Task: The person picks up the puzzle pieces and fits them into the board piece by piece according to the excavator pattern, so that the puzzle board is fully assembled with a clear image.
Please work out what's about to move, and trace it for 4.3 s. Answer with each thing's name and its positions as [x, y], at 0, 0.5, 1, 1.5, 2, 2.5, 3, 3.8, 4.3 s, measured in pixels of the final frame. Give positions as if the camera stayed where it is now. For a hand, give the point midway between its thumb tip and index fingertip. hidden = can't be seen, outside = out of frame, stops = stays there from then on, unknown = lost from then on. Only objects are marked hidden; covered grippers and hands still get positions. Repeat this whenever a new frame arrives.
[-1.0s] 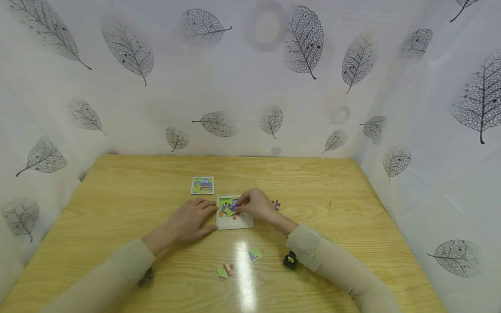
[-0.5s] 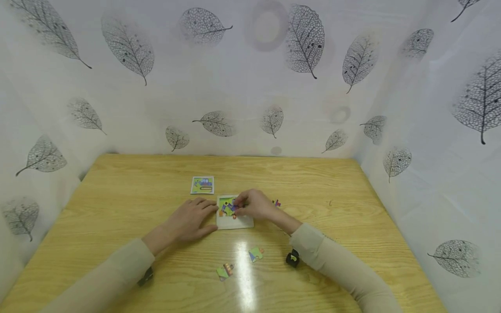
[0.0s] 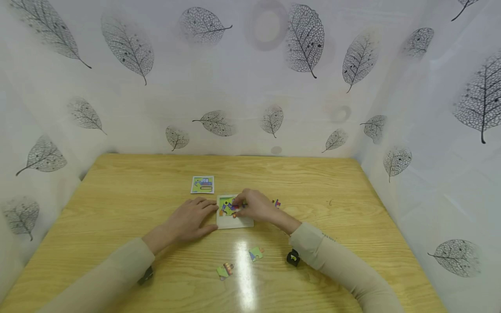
right hand: [233, 212] [232, 213] [232, 214] [231, 214] [237, 208] [260, 202] [278, 200] [277, 205] [270, 204]

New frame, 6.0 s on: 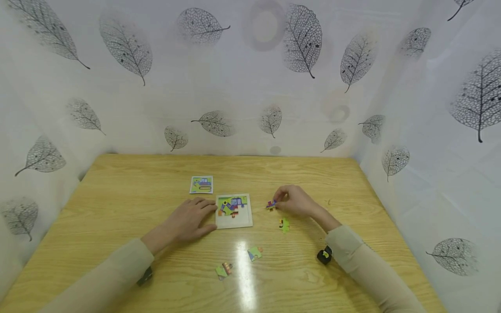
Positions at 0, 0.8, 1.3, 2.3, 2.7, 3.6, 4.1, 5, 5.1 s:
purple and red puzzle piece: [272, 205] [261, 205] [246, 208] stops
right hand: [275, 205] [265, 205] [250, 206] [244, 207] [242, 211] [242, 211] [244, 212] [261, 253] [260, 254]

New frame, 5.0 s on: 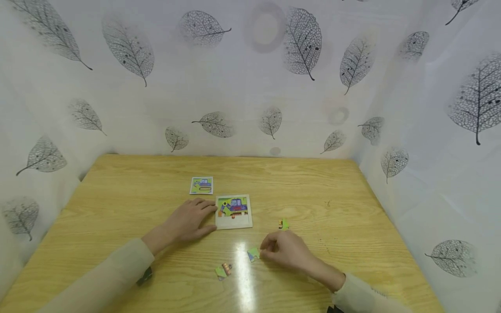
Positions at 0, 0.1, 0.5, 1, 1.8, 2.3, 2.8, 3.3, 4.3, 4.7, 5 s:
green and blue corner puzzle piece: [254, 254] [253, 255] [251, 256] [250, 256] [255, 247] [255, 247] [244, 234] [228, 220] [223, 220] stops
right hand: [261, 254] [260, 255] [253, 256] [248, 258] [256, 248] [256, 245] [245, 230] [230, 217] [222, 216] stops

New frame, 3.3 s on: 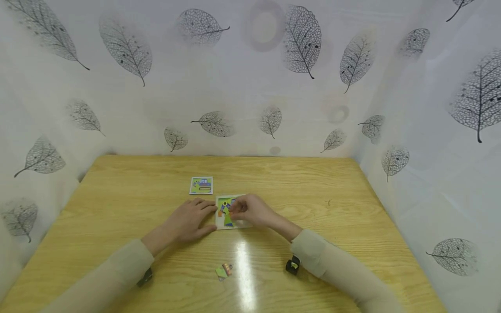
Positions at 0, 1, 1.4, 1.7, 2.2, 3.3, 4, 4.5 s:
right hand: [230, 217] [222, 216] [222, 218] [222, 220] [223, 220] [263, 217] [282, 225] [285, 227]

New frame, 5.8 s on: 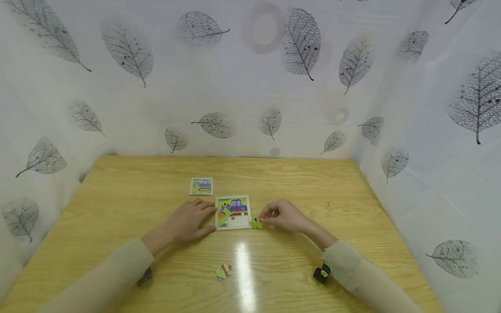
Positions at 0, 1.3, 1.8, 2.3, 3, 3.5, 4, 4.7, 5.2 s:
green puzzle piece with dark red patch: [257, 223] [235, 220] stops
green puzzle piece with orange stripes: [223, 272] [223, 272] [223, 272] [223, 272] [223, 272] [223, 272] [224, 274] [228, 279] [233, 274]
right hand: [261, 222] [236, 219] [234, 220] [233, 222] [233, 226] [226, 260] [225, 274] [227, 280] [232, 273]

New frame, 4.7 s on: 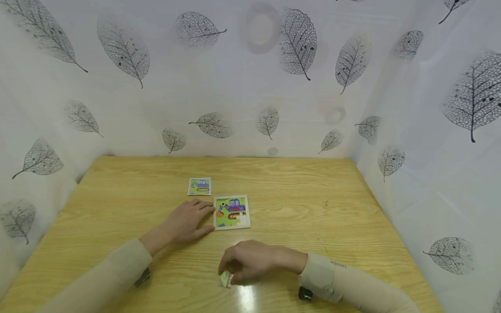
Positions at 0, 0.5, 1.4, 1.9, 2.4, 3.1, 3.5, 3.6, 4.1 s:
green puzzle piece with orange stripes: [226, 278] [232, 274] [242, 230] [246, 221] [262, 216] stops
right hand: [225, 279] [231, 273] [244, 228] [248, 218] [264, 214] [264, 217] stops

